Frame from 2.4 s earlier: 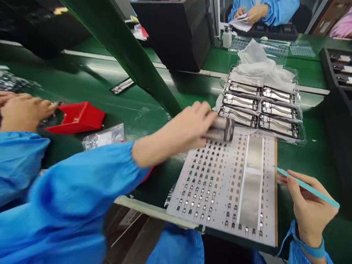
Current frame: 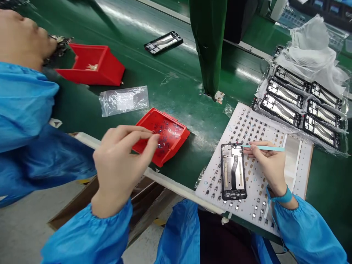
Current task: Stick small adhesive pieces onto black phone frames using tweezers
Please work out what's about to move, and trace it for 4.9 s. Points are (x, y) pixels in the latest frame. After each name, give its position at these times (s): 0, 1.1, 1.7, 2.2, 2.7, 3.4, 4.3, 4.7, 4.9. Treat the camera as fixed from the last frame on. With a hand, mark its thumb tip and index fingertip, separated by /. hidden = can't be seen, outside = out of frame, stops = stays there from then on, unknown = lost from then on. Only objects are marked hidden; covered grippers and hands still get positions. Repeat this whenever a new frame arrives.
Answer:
teal tweezers: (265, 148) (261, 152) (315, 182) (324, 183) (326, 186) (264, 146) (260, 146) (259, 150) (258, 151)
left hand: (153, 137)/(160, 137) (225, 153)/(233, 146) (266, 182)/(278, 177) (278, 185)/(288, 178) (279, 186)/(288, 179) (226, 148)/(232, 145) stops
right hand: (250, 143)/(251, 144) (246, 148)/(247, 148) (302, 174)/(300, 174) (313, 175)/(307, 174) (312, 176)/(309, 176) (250, 145)/(249, 144) (248, 146)/(248, 144) (247, 149)/(246, 148) (246, 151)/(244, 149)

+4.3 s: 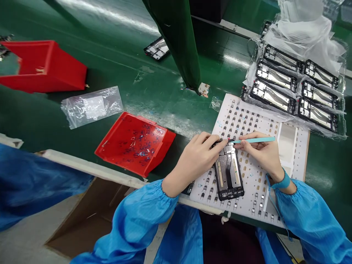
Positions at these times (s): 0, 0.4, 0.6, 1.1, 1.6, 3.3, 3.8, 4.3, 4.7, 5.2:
teal tweezers: (254, 140) (253, 145) (252, 146) (251, 149) (328, 162) hidden hidden (348, 175) (277, 152) (267, 147)
black phone frame: (228, 171) (228, 171) (228, 171) (228, 171) (227, 172) (290, 43) stops
black phone frame: (158, 49) (158, 49) (158, 49) (158, 49) (158, 49) hidden hidden (256, 88) (227, 171) (229, 175)
left hand: (218, 147)/(226, 140) (217, 147)/(226, 140) (217, 147)/(226, 140) (217, 149)/(227, 140) (228, 161)/(238, 163) unknown
right hand: (240, 142)/(240, 140) (240, 145)/(239, 144) (239, 147)/(237, 146) (240, 148)/(236, 148) (312, 156)/(309, 153) unknown

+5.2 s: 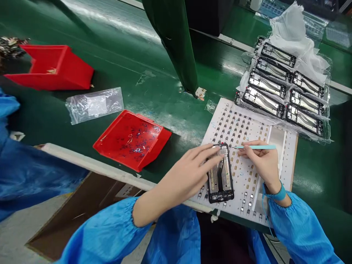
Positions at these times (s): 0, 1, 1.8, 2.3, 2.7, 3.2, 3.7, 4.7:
teal tweezers: (255, 147) (262, 161) (259, 171) (260, 175) (260, 170) (242, 134) (235, 129) (290, 155)
left hand: (204, 169)/(224, 157) (221, 159)/(229, 157) (220, 165)/(225, 168) (217, 162)/(222, 163) (211, 164)/(215, 169) (101, 137)/(109, 132) (205, 157)/(213, 151) (212, 156)/(219, 146)
right hand: (243, 145)/(244, 146) (248, 160)/(248, 158) (243, 171)/(243, 168) (241, 172)/(241, 169) (241, 167)/(241, 164) (226, 143)/(231, 142) (225, 138)/(228, 139) (274, 153)/(272, 151)

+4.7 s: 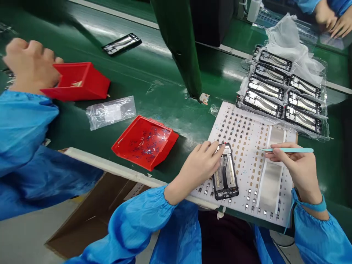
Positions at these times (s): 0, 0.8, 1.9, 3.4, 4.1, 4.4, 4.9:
teal tweezers: (288, 150) (308, 167) hidden (246, 145) (246, 147) (245, 150) (243, 152)
left hand: (216, 155)/(222, 146) (269, 177)/(279, 167) (213, 152)/(221, 146) (214, 153)/(223, 146) stops
right hand: (273, 149)/(272, 148) (297, 162)/(292, 161) unknown

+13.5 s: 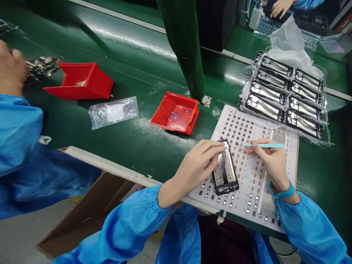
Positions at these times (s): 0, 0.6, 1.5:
teal tweezers: (264, 145) (260, 162) (239, 131)
left hand: (217, 154)/(229, 150) (224, 158)/(229, 162) (163, 109)/(172, 106)
right hand: (251, 143)/(251, 144) (248, 161)/(245, 159) (227, 134)/(229, 136)

